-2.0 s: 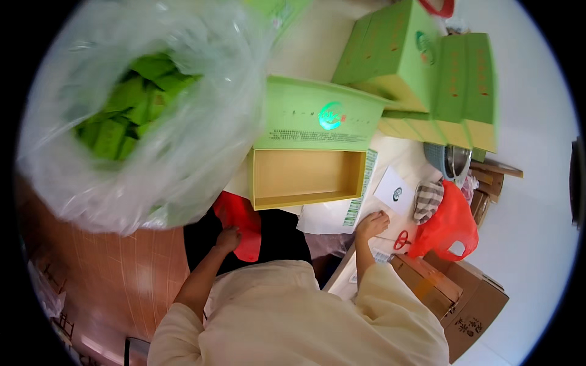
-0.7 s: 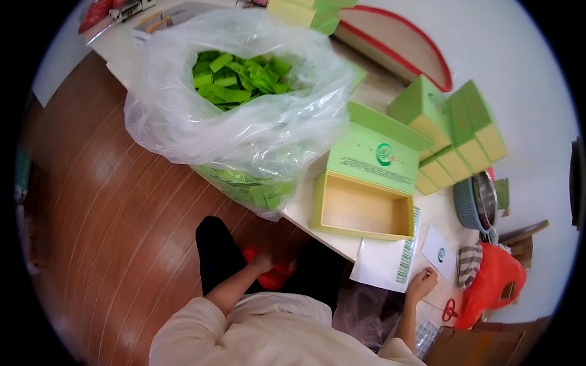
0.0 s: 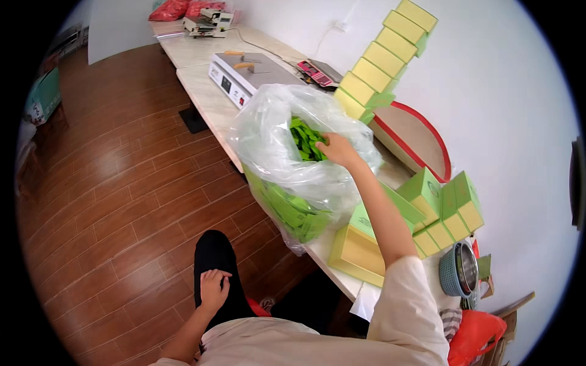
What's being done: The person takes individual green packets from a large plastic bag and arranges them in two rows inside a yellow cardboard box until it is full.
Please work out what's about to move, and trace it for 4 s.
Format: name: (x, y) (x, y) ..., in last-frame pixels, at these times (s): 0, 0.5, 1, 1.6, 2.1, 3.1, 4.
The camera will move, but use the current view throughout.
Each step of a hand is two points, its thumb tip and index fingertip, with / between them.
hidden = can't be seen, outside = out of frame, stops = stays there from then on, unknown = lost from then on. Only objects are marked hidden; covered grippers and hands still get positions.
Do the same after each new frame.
bunch of green packets: hidden (309, 145) (357, 167) (327, 153) (324, 174) (320, 174) (306, 179)
left hand: (226, 278)/(228, 277) (211, 275)/(213, 274) (318, 167)/(331, 171) (315, 143)/(322, 149) (317, 162)/(310, 152) (315, 162)/(311, 155) (290, 163)/(306, 164)
right hand: (316, 149)/(325, 140) (312, 155)/(314, 134) (349, 176)/(365, 152) (343, 174)/(351, 144) (359, 174)/(352, 170) (349, 163)/(343, 155) (292, 145)/(304, 127)

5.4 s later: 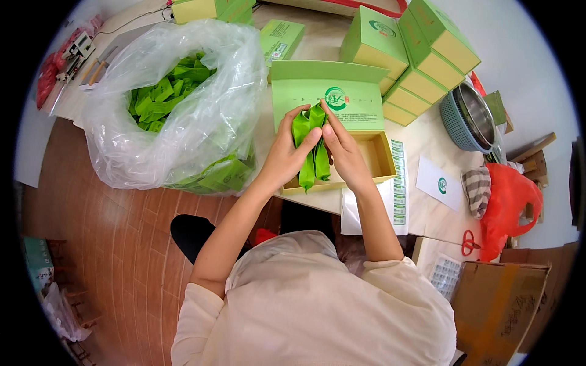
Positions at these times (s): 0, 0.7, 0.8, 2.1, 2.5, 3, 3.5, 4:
bunch of green packets: (311, 146) (301, 157) (301, 156) (304, 162) (301, 165) (293, 169) (282, 163) (216, 209)
left hand: (319, 131)/(307, 108) (297, 135)/(290, 137) (297, 136)/(293, 135) (296, 154)/(289, 138) (293, 148)/(287, 123) (300, 177)/(270, 152) (290, 164)/(273, 149) (238, 193)/(243, 183)
right hand: (325, 127)/(322, 104) (306, 142)/(307, 137) (306, 142)/(307, 138) (303, 146)/(304, 145) (299, 148)/(312, 138) (308, 149)/(314, 152) (293, 156)/(303, 142) (217, 90)/(227, 89)

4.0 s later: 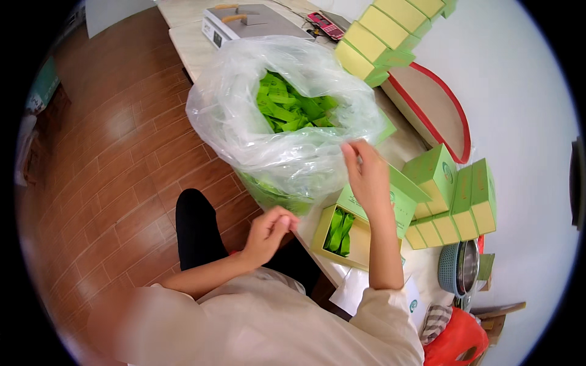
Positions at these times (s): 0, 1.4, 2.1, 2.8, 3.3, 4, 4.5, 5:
large clear plastic bag of green packets: (284, 124) (282, 146) stops
bunch of green packets: hidden hidden (313, 157) (304, 180) (249, 184) (243, 189) (272, 201) (259, 189)
left hand: (288, 223)/(295, 218) (257, 235)/(262, 225) (273, 166)/(274, 153) (292, 191)/(275, 147) (244, 166)/(253, 154) (250, 175)/(249, 155) (284, 188)/(272, 165) (268, 171)/(275, 171)
right hand: (346, 147)/(348, 151) (279, 204)/(280, 195) (310, 167)/(323, 152) (298, 197)/(320, 181) (260, 213)/(261, 186) (327, 144)/(328, 136) (285, 175)/(292, 160) (321, 141)/(329, 135)

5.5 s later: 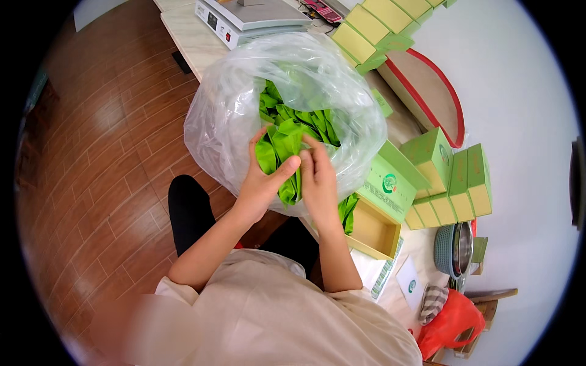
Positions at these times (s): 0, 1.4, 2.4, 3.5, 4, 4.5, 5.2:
bunch of green packets: (282, 159) (347, 192) (391, 217) (363, 225) (356, 220) (349, 211) (361, 215)
left hand: (293, 157)/(275, 132) (347, 188)/(329, 146) (393, 211)/(388, 192) (369, 208)/(368, 200) (347, 219)/(353, 194) (339, 241)/(344, 215) (304, 221)/(313, 221)
right hand: (297, 156)/(299, 141) (356, 166)/(352, 157) (398, 213)/(395, 199) (373, 212)/(373, 208) (375, 213)/(370, 218) (349, 205)/(354, 216) (321, 126)/(325, 122)

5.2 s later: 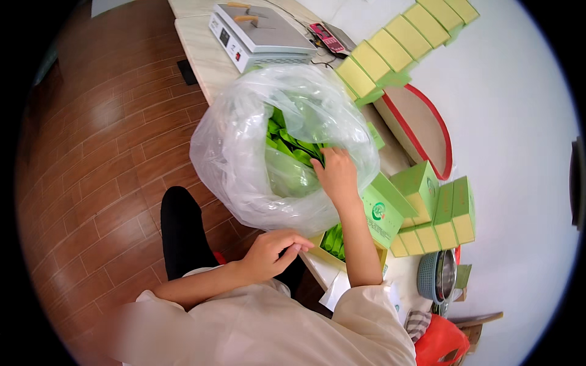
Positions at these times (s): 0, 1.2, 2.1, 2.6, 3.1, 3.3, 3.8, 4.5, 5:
bunch of green packets: (319, 154) (286, 181) (295, 212) (261, 209) (255, 194) (264, 190) (261, 198) (267, 198) (316, 217)
left hand: (299, 244)/(307, 245) (275, 161)/(275, 145) (313, 234)/(304, 180) (279, 218)/(270, 174) (272, 185)/(258, 161) (273, 184)/(269, 167) (273, 196)/(270, 175) (279, 195)/(277, 176) (331, 215)/(327, 196)
right hand: (319, 156)/(324, 153) (326, 213)/(326, 204) (322, 192)/(312, 193) (306, 173)/(311, 153) (324, 167)/(324, 161) (293, 198)/(290, 185) (283, 158)/(290, 150) (371, 158)/(365, 158) (378, 211)/(373, 209)

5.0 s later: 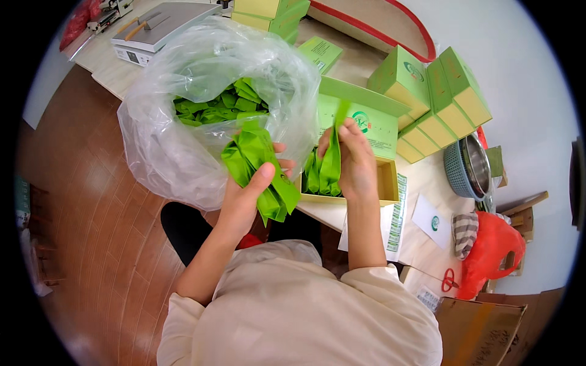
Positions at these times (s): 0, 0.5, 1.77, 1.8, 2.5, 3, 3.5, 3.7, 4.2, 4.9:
bunch of green packets: (259, 170) (281, 185) (208, 193) (206, 192) (333, 164) (381, 169) (358, 184) (355, 188) (350, 166) (350, 166)
left hand: (267, 162)/(268, 139) (259, 169)/(278, 159) (197, 191)/(218, 159) (196, 190)/(216, 159) (348, 166)/(334, 135) (388, 162)/(376, 139) (366, 158)/(356, 153) (364, 162)/(361, 152) (241, 142)/(246, 133) (190, 133)/(216, 117)
right hand: (343, 125)/(337, 126) (307, 202)/(307, 207) (253, 79)/(256, 76) (251, 80)/(254, 77) (355, 141)/(352, 134) (396, 152)/(386, 142) (373, 160)/(367, 157) (366, 168)/(370, 155) (275, 117)/(271, 101) (221, 154)/(227, 153)

